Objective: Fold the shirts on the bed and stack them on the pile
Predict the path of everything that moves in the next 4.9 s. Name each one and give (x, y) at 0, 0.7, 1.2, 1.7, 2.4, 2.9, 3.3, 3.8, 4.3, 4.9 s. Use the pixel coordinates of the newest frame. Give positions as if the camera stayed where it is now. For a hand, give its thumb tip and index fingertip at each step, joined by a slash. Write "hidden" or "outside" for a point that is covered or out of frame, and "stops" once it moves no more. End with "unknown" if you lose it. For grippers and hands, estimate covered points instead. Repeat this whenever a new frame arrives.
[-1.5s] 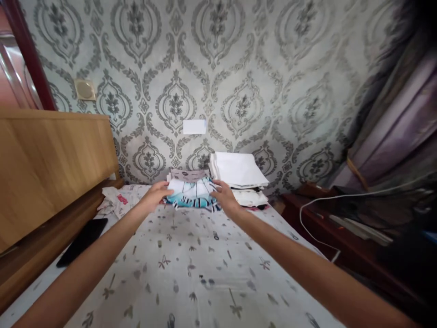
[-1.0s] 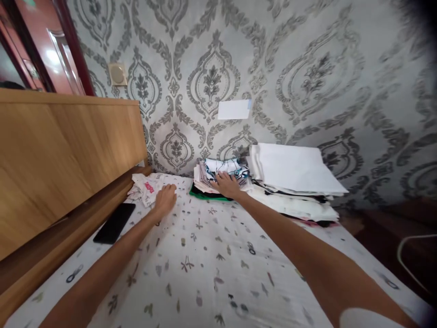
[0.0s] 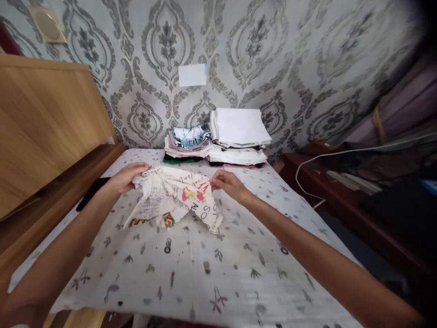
cream graffiti-print T-shirt: (176, 199) (182, 204) (196, 208) (210, 212) (208, 217) (212, 217) (210, 218) (214, 219) (212, 250) (204, 240)
left hand: (149, 169)/(148, 169) (143, 193)/(135, 198) unknown
right hand: (208, 180)/(214, 182) (226, 201)/(220, 203) unknown

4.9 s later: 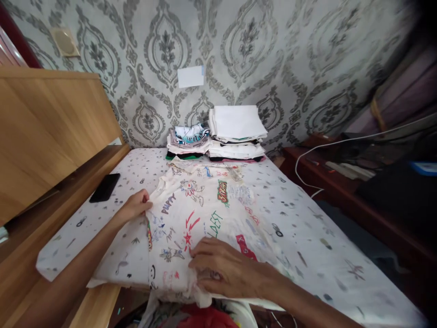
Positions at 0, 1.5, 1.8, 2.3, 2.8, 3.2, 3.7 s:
cream graffiti-print T-shirt: (201, 219) (210, 221) (208, 219) (210, 219) (221, 217) (212, 223) (212, 217)
left hand: (151, 204)/(146, 202) (234, 175)/(235, 171) (233, 167)/(235, 164) (237, 162)/(238, 162) unknown
right hand: (198, 287)/(188, 275) (236, 158)/(236, 162) (240, 170)/(243, 163) (240, 185)/(246, 177) (268, 243)/(268, 240) (282, 249)/(291, 259) (272, 213)/(270, 210)

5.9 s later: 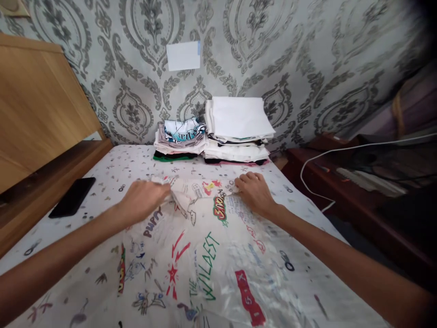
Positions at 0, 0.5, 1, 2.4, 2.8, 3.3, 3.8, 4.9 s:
left hand: (166, 190)/(163, 195) (155, 210)/(161, 210) (154, 202)/(157, 198) (166, 230)/(170, 230) (162, 223)/(164, 227) (202, 195)/(203, 197) (213, 194)/(215, 186) (149, 217)/(158, 216)
right hand: (241, 185)/(236, 185) (213, 208)/(208, 192) (181, 175)/(176, 181) (245, 198)/(237, 197) (250, 209)/(243, 208) (247, 185)/(250, 191) (253, 186)/(249, 184) (189, 213)/(181, 213)

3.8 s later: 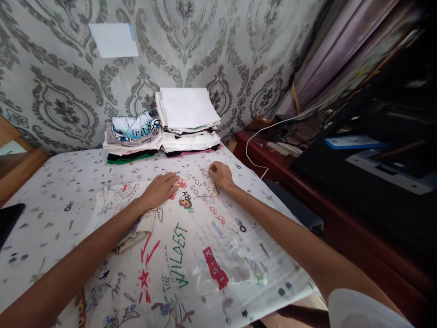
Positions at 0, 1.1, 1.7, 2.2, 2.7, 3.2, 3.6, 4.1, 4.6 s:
cream graffiti-print T-shirt: (167, 246) (163, 254) (164, 261) (161, 262) (161, 252) (163, 251) stops
left hand: (176, 187)/(178, 179) (106, 231)/(118, 226) (111, 252)/(107, 244) (78, 245)/(90, 250) (109, 201)/(110, 188) (118, 205)/(108, 190) (112, 210)/(109, 190) (151, 199)/(153, 187) (159, 199)/(159, 186)
right hand: (209, 171)/(207, 170) (152, 212)/(144, 215) (141, 243)/(135, 239) (138, 231)/(127, 238) (121, 229)/(124, 225) (140, 218)/(136, 203) (176, 192)/(174, 183) (185, 187)/(181, 180) (169, 209)/(164, 195)

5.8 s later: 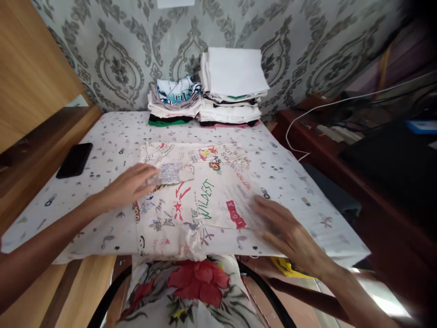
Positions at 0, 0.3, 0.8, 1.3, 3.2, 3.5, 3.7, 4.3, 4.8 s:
cream graffiti-print T-shirt: (195, 196) (195, 195) (195, 196) (199, 174) (191, 168) (193, 166) (197, 168) (200, 169) (199, 164)
left hand: (156, 187)/(163, 175) (153, 282)/(181, 266) (159, 238)/(168, 241) (166, 164)/(163, 165) (157, 151)/(155, 147) unknown
right hand: (257, 228)/(249, 206) (273, 241)/(258, 223) (274, 222)/(264, 213) (248, 162)/(245, 168) (258, 179)/(252, 170) (235, 169)/(228, 168) (202, 161)/(197, 161) (162, 154)/(164, 151) (162, 150)/(160, 151)

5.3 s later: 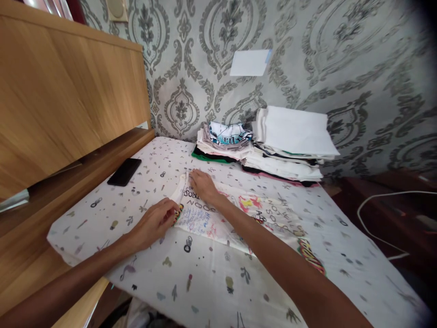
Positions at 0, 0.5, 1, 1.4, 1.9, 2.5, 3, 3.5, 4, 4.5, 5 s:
cream graffiti-print T-shirt: (239, 214) (236, 216) (237, 216) (237, 213) (239, 217) (240, 217) (238, 220) (234, 216) (234, 217) stops
left hand: (174, 214)/(178, 213) (171, 211)/(173, 212) (171, 220)/(165, 223) (168, 218)/(167, 219) (186, 206)/(190, 201) (206, 202)/(202, 188) (207, 202)/(207, 189) (211, 201)/(210, 191) (258, 223)/(254, 224) (256, 218)/(253, 219) (300, 267)/(301, 258)
right hand: (192, 180)/(189, 175) (187, 178)/(186, 175) (196, 181)/(195, 181) (201, 176)/(198, 175) (216, 177)/(211, 175) (221, 185)/(221, 184) (217, 198)/(211, 189) (306, 225)/(295, 222) (312, 247)/(310, 246) (311, 239)/(307, 239) (322, 243)/(313, 236)

